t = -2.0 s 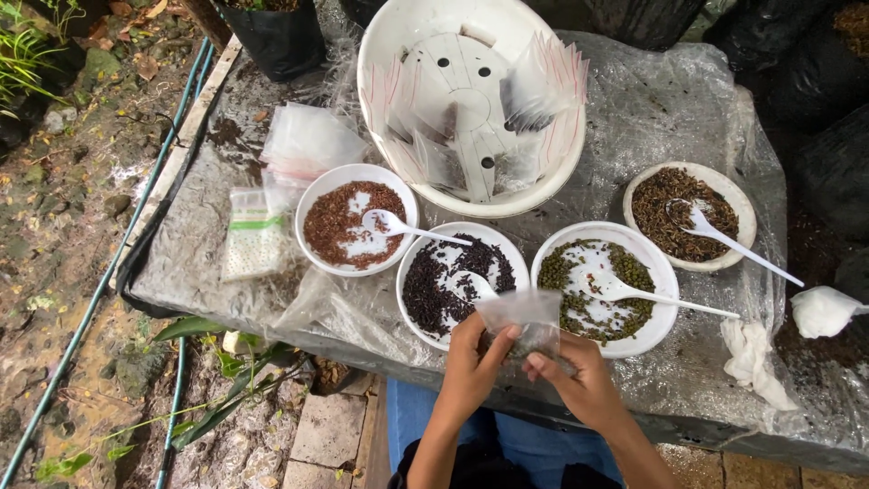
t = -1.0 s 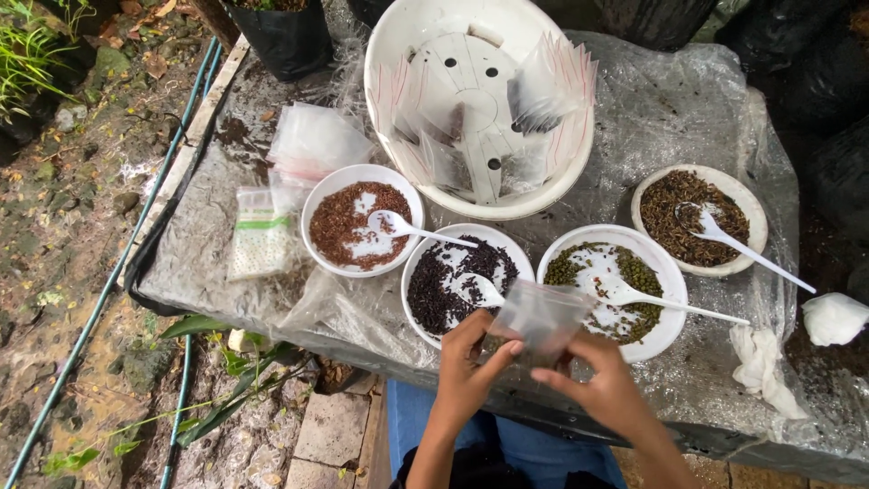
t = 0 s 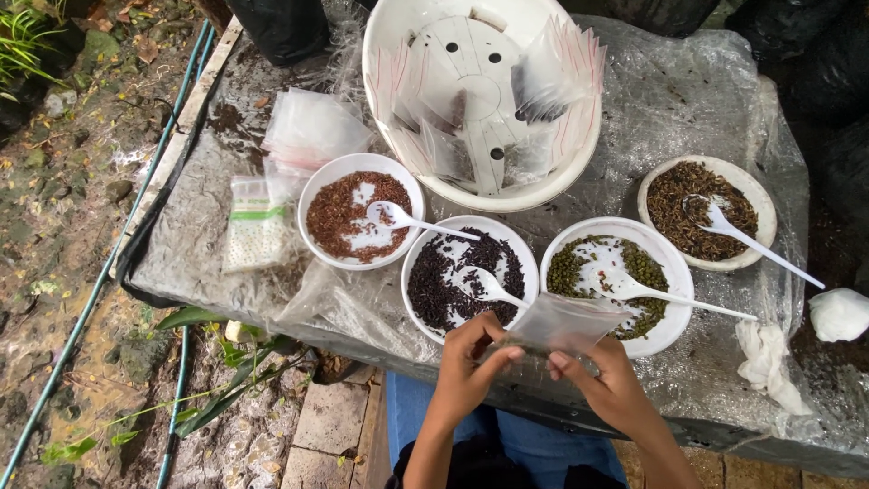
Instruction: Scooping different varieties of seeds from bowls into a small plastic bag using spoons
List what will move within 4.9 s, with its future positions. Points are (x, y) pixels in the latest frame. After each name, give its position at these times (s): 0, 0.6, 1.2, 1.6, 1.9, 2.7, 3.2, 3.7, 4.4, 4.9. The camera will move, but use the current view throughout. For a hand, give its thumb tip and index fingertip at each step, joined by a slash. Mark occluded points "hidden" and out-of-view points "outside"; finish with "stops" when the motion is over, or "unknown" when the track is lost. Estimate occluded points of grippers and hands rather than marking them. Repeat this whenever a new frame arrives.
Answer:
small zip bag with green seeds: (559, 327) (539, 294) (543, 317) (546, 322) (547, 321) (563, 358) (535, 194) (541, 152) (549, 148) (549, 148)
left hand: (524, 349)/(511, 354) (515, 337)/(507, 336) (537, 357)/(528, 344) (537, 365)/(533, 343) (522, 350)/(514, 349) (531, 381)/(526, 370) (449, 336)/(455, 325) (427, 332)/(442, 329) (295, 157)/(306, 151) (336, 156)/(320, 134)
right hand: (552, 360)/(543, 363) (555, 353)/(547, 360) (548, 356)/(540, 365) (547, 364)/(541, 366) (554, 361)/(546, 371) (581, 354)/(573, 339) (568, 188)/(571, 204) (562, 144)/(559, 115) (612, 263)/(615, 225) (745, 323)/(754, 295)

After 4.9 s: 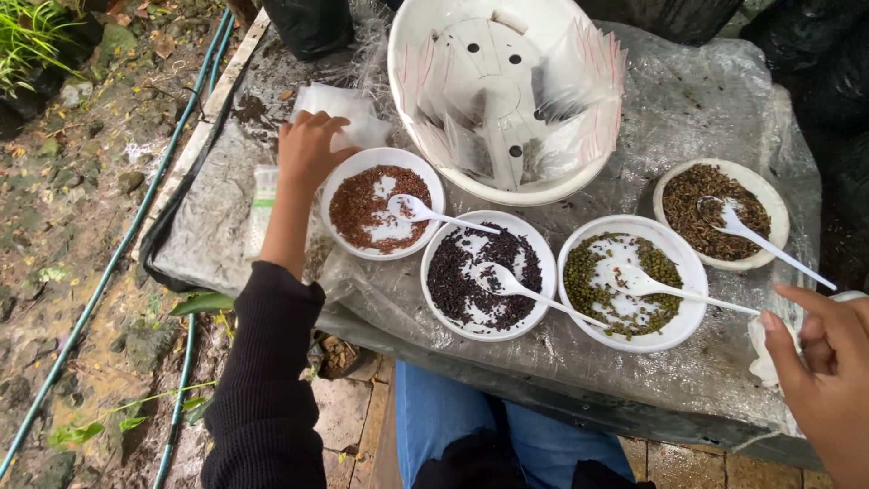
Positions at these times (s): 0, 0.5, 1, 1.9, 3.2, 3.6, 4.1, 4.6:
small clear zip bag: (339, 111) (314, 82) (498, 211) (551, 255) (531, 278) (520, 289) (507, 285) (512, 296)
left hand: (361, 150)/(346, 127) (301, 98)/(304, 96) (466, 216)/(442, 216) (552, 333)/(529, 251) (503, 292)/(563, 267) (500, 294)/(562, 272) (473, 283)/(540, 265) (483, 302)/(553, 275)
right hand: (771, 318)/(780, 291) (761, 324)/(766, 300) (636, 345)/(623, 312) (576, 308)/(581, 304) (555, 320)/(558, 320) (552, 307)/(552, 302) (538, 311)/(565, 276) (578, 335)/(606, 309)

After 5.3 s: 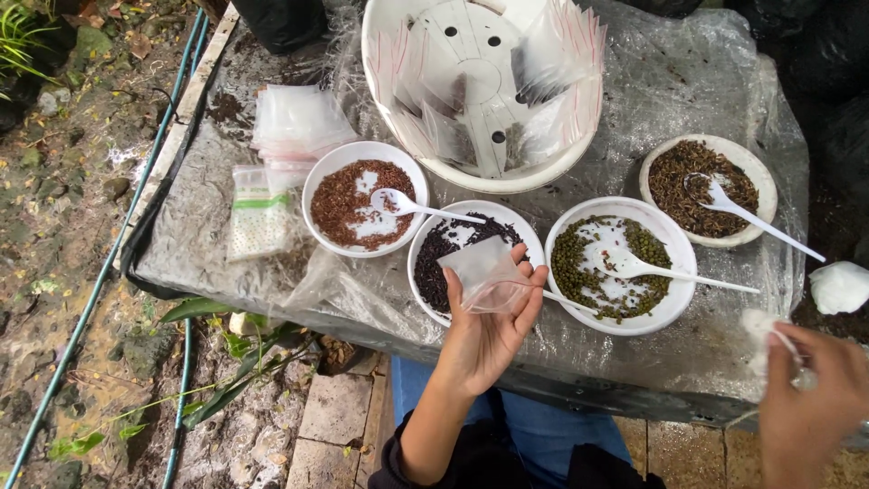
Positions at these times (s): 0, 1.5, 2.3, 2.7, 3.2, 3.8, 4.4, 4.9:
small clear zip bag: (486, 274) (467, 267) (506, 295) (498, 291) (508, 291) (513, 294) (508, 306) (516, 285)
crumpled white wiping tissue: (771, 342) (490, 291) (497, 268) (475, 274) (468, 283) (494, 271) (529, 355) (595, 327)
left hand: (447, 268)/(522, 249) (447, 294)/(516, 269) (499, 282)/(514, 240) (486, 278)/(512, 249) (483, 273)/(526, 256) (484, 276)/(520, 256) (451, 276)/(482, 255) (456, 296)/(463, 224)
right hand: (772, 336)/(782, 324) (494, 381)/(491, 333) (489, 368)/(506, 292) (482, 355)/(485, 286) (482, 349)/(487, 278) (492, 356)/(495, 293) (520, 360)/(531, 339) (556, 322)/(553, 313)

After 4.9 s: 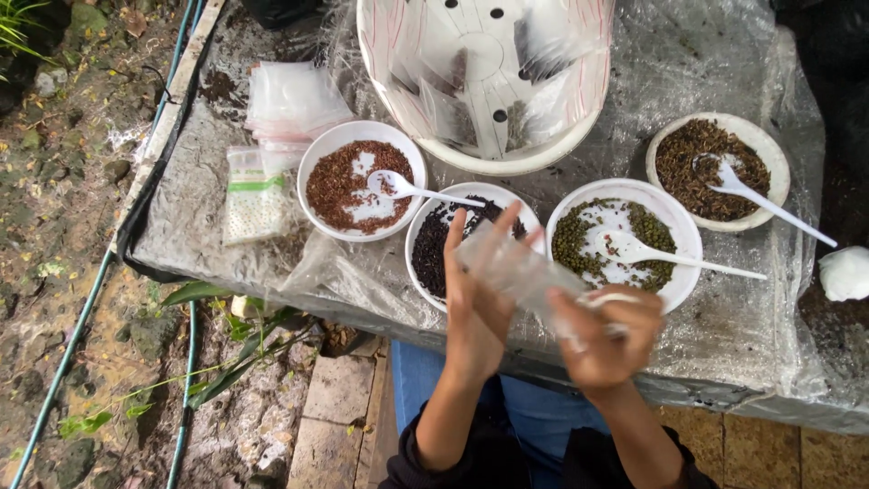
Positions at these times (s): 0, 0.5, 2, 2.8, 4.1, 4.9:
small clear zip bag: (516, 272) (505, 256) (491, 280) (507, 297) (417, 296) (552, 333)
crumpled white wiping tissue: (597, 315) (486, 300) (590, 295) (557, 372) (813, 316) (802, 363)
left hand: (452, 284)/(462, 208) (461, 255)/(483, 195) (448, 274)/(481, 215) (494, 286)/(512, 235) (365, 302)/(350, 242) (503, 326)/(465, 261)
right hand: (558, 309)/(554, 300) (501, 330)/(481, 304) (601, 282)/(584, 280) (525, 378)/(524, 349) (828, 335)/(826, 311) (595, 367)/(605, 349)

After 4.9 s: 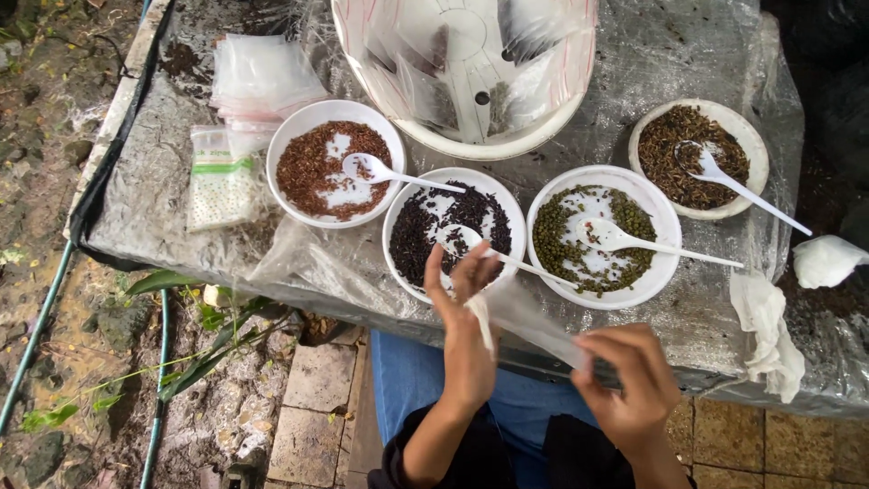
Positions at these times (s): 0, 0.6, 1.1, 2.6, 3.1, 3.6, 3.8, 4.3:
small clear zip bag: (532, 323) (572, 340) (572, 351) (526, 307) (483, 290) (481, 278) (485, 278) (494, 272)
white plastic spoon: (747, 194) (747, 194) (747, 194) (747, 194) (734, 193) (730, 199) (760, 192) (783, 161)
left hand: (483, 318)/(444, 250) (585, 354)/(582, 327) (582, 370)/(578, 327) (543, 327)/(513, 277) (511, 333)/(471, 244) (502, 314)/(479, 237) (504, 311)/(481, 236) (515, 303)/(492, 231)
right hand: (575, 358)/(585, 339) (586, 361)/(590, 353) (578, 349)/(590, 363) (673, 332)/(683, 294) (776, 223)/(792, 210) (751, 228)/(762, 229) (784, 209)/(788, 205) (827, 159)/(826, 159)

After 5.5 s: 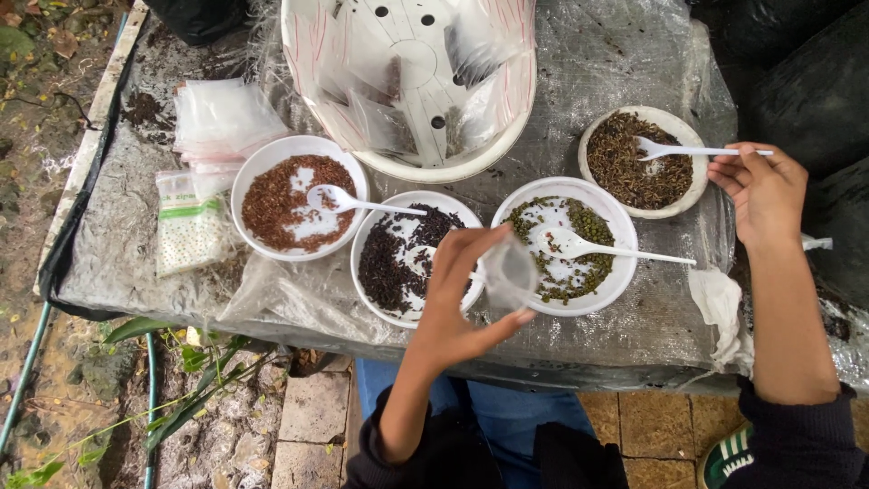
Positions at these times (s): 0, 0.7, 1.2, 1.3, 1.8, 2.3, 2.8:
small clear zip bag: (509, 272) (622, 129) (628, 134) (632, 133) (641, 125) (616, 118) (613, 118)
white plastic spoon: (695, 151) (752, 123) (732, 121) (726, 119) (715, 133) (771, 138) (704, 163)
left hand: (530, 315)/(506, 232) (632, 156)/(611, 97) (644, 164)/(624, 101) (647, 165)/(629, 98) (661, 149)/(640, 86) (638, 149)/(615, 84) (635, 146)/(611, 87)
right hand: (742, 145)/(731, 148) (814, 116)/(798, 123) (789, 103)/(771, 109) (781, 101)/(764, 105) (763, 139)/(744, 133) (838, 126)/(823, 131) (748, 155)/(735, 157)

